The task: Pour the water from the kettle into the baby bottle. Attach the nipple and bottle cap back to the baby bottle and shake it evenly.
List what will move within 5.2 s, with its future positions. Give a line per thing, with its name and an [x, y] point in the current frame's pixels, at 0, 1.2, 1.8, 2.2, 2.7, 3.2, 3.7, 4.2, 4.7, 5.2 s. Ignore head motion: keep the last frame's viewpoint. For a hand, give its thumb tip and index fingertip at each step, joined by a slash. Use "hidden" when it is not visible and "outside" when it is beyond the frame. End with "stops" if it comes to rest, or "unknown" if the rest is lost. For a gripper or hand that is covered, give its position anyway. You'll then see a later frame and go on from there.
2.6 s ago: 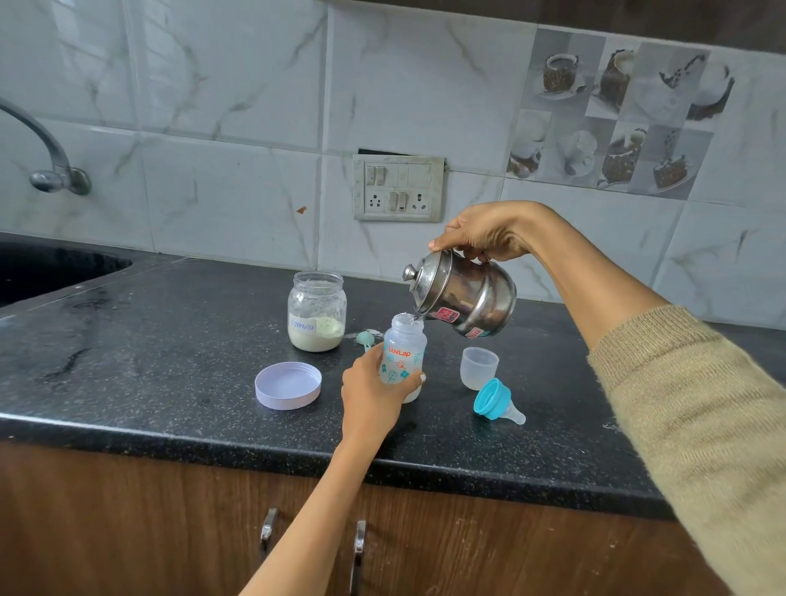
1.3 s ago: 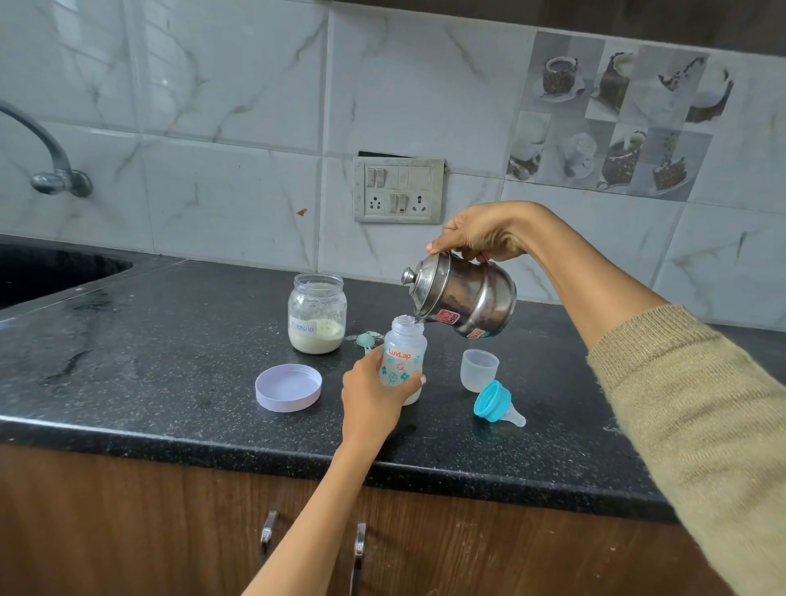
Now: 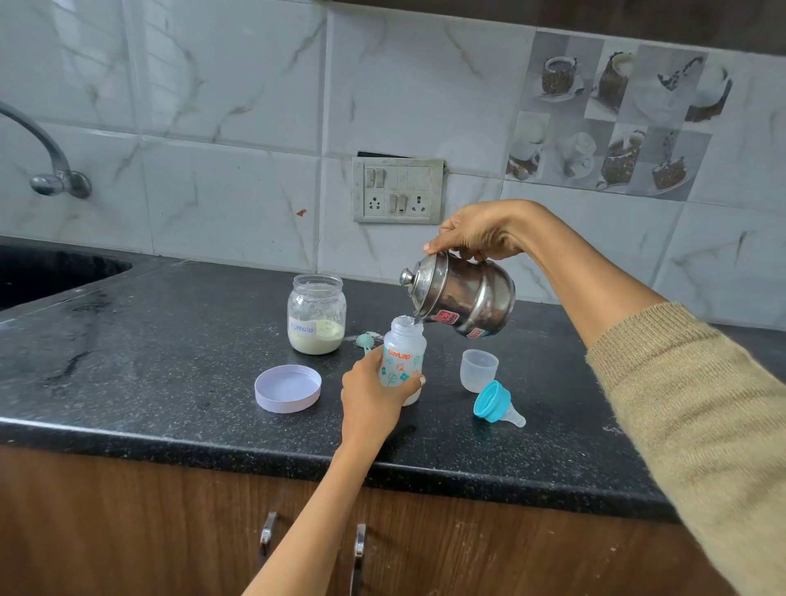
small steel kettle: [464, 295] [463, 293] [462, 292] [455, 291] [459, 290] [467, 298] [461, 296] [448, 299] [440, 311] [436, 319]
right hand: [422, 254]/[445, 251] [419, 254]/[441, 253] [418, 254]/[439, 251] [409, 254]/[434, 248] [415, 253]/[440, 244] [437, 252]/[456, 256] [467, 251]/[470, 260] [471, 282]/[468, 283] [462, 295]/[459, 294] [459, 305]/[457, 303]

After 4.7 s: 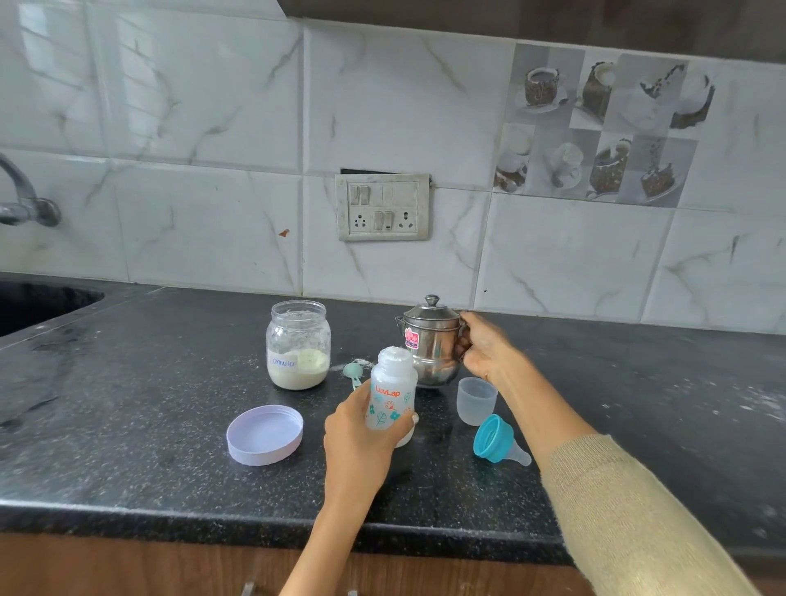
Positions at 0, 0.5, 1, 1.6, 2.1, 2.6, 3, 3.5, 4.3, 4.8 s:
small steel kettle: [431, 344] [426, 354] [431, 360] [433, 385] stops
nipple with teal screw ring: [499, 441] [499, 441] [499, 441] [499, 441] [524, 444] [402, 333] [392, 353] stops
right hand: [455, 316]/[451, 316] [452, 327]/[449, 326] [462, 326]/[462, 333] [447, 422]/[478, 371] [484, 463]/[541, 457] [394, 360]/[409, 316] [406, 352]/[382, 342] [389, 369]/[387, 339] [372, 352]/[397, 307] [384, 377]/[397, 350]

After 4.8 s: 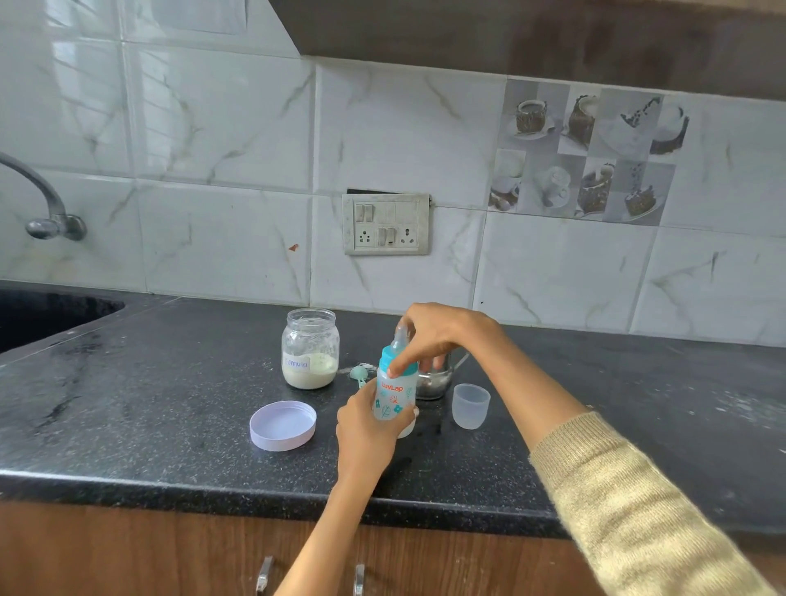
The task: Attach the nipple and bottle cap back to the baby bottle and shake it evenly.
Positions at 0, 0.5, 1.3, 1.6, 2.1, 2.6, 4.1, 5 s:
printed plastic baby bottle: [395, 396] [396, 395] [396, 396] [395, 395] [395, 395] [395, 396] [397, 396] [416, 377]
nipple with teal screw ring: [398, 355] [399, 354] [400, 355] [399, 357] [399, 357] [400, 356] [402, 356] [427, 329]
translucent bottle cap: [469, 406] [469, 406] [429, 330] [405, 333] [400, 344] [401, 342] [402, 343] [431, 312]
left hand: [416, 407]/[388, 381] [415, 406]/[389, 382] [414, 408]/[386, 381] [414, 407]/[388, 381] [415, 407]/[390, 383] [415, 406]/[389, 382] [418, 407]/[396, 383] [431, 443]/[360, 378]
right hand: [389, 374]/[400, 352] [410, 363]/[433, 349] [443, 355]/[416, 310] [435, 337]/[390, 320] [409, 359]/[381, 331] [358, 335]/[423, 340] [371, 335]/[411, 330] [403, 366]/[439, 289]

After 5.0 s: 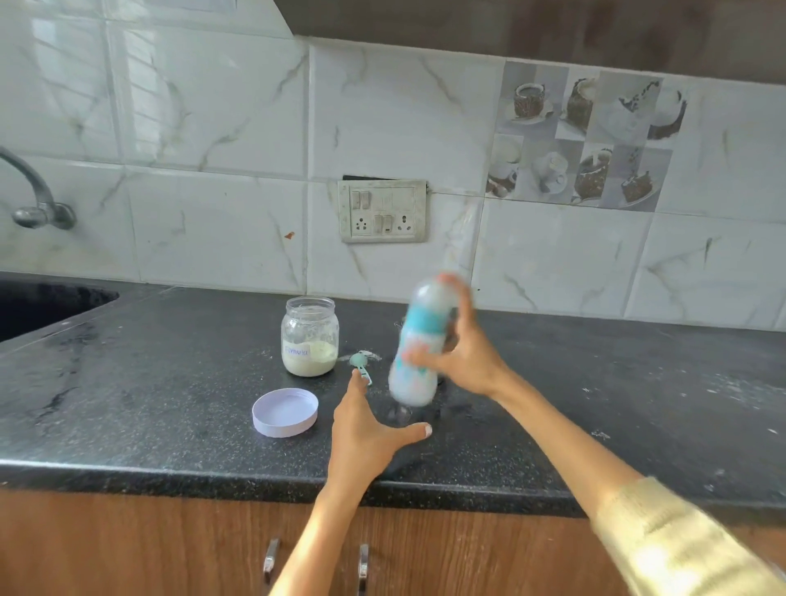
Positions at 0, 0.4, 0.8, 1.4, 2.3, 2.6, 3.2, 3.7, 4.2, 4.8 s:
printed plastic baby bottle: [418, 364] [434, 321] [424, 345] [425, 347] [421, 366] [423, 351] [426, 361] [421, 374] [418, 365] [406, 394]
nipple with teal screw ring: [427, 316] [468, 284] [445, 303] [445, 305] [422, 320] [441, 306] [439, 319] [418, 331] [432, 323] [407, 348]
translucent bottle cap: [432, 299] [482, 274] [455, 288] [454, 292] [422, 302] [448, 291] [444, 303] [418, 312] [436, 306] [406, 331]
left hand: [432, 428]/[361, 365] [434, 427]/[368, 367] [432, 429]/[369, 370] [433, 430]/[372, 370] [432, 431]/[374, 372] [431, 430]/[374, 371] [433, 428]/[376, 368] [431, 432]/[374, 374] [430, 431]/[373, 372] [431, 433]/[401, 389]
right hand: [404, 353]/[439, 276] [427, 320]/[473, 262] [415, 339]/[445, 277] [414, 341]/[446, 276] [411, 344]/[423, 275] [415, 334]/[434, 272] [415, 345]/[434, 282] [405, 346]/[420, 284] [408, 352]/[423, 289] [390, 379]/[398, 310]

